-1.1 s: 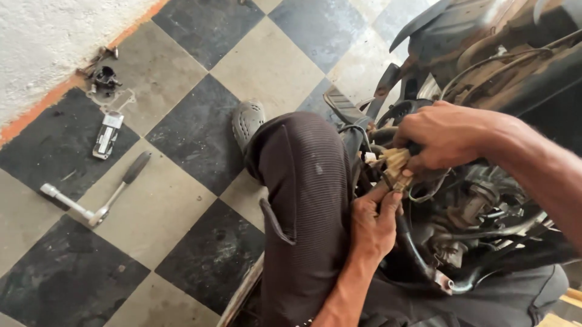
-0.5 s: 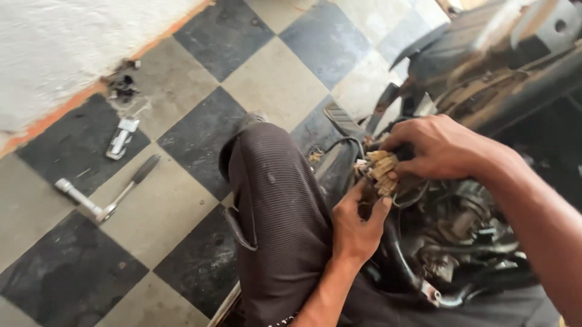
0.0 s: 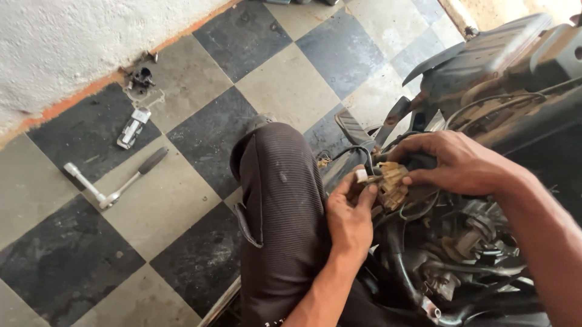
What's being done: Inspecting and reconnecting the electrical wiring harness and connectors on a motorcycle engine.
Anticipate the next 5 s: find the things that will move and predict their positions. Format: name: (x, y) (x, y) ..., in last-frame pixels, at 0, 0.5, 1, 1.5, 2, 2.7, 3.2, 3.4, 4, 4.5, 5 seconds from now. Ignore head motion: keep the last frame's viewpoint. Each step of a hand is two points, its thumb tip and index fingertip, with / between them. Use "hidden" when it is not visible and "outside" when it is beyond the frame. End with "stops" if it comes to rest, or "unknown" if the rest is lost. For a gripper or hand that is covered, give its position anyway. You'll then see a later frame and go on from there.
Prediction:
wiring harness with yellowed connectors: (392, 183) (394, 175) (392, 169) (393, 172) (392, 180) (393, 177) (389, 179) (389, 179) (389, 179) (385, 181) (392, 181)
small white wire plug: (361, 174) (376, 189) (381, 182) (368, 168) (366, 170) (382, 182) (376, 179) (376, 179) (376, 179) (374, 179) hidden
left hand: (375, 187)/(369, 169) (385, 197)/(382, 189) (388, 188)/(389, 180) (374, 179)/(379, 179) (376, 187)/(371, 169) (380, 184)/(393, 197) (377, 180)/(388, 195) (377, 178)/(387, 192) (378, 178)/(382, 192) (376, 184)/(375, 176) (386, 191)/(383, 181)
right hand: (400, 183)/(390, 156) (399, 180)/(394, 154) (397, 180)/(391, 154) (403, 168)/(392, 157) (404, 178)/(397, 166) (396, 172)/(396, 158) (392, 175)/(389, 165) (394, 171)/(389, 165) (390, 173)/(386, 168) (385, 176)/(378, 168) (395, 181)/(386, 164)

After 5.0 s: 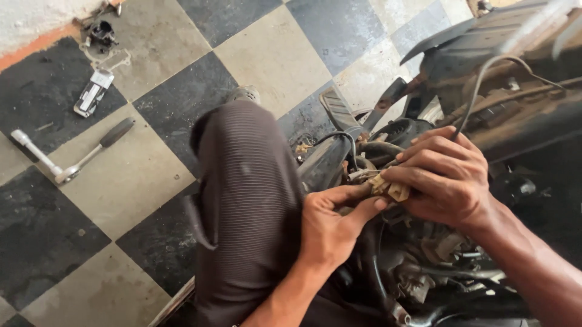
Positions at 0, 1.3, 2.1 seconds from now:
left hand: (381, 199)/(378, 187) (299, 156)/(268, 158) (292, 144)/(288, 146)
right hand: (392, 188)/(384, 169) (420, 180)/(405, 176) (419, 186)/(404, 178)

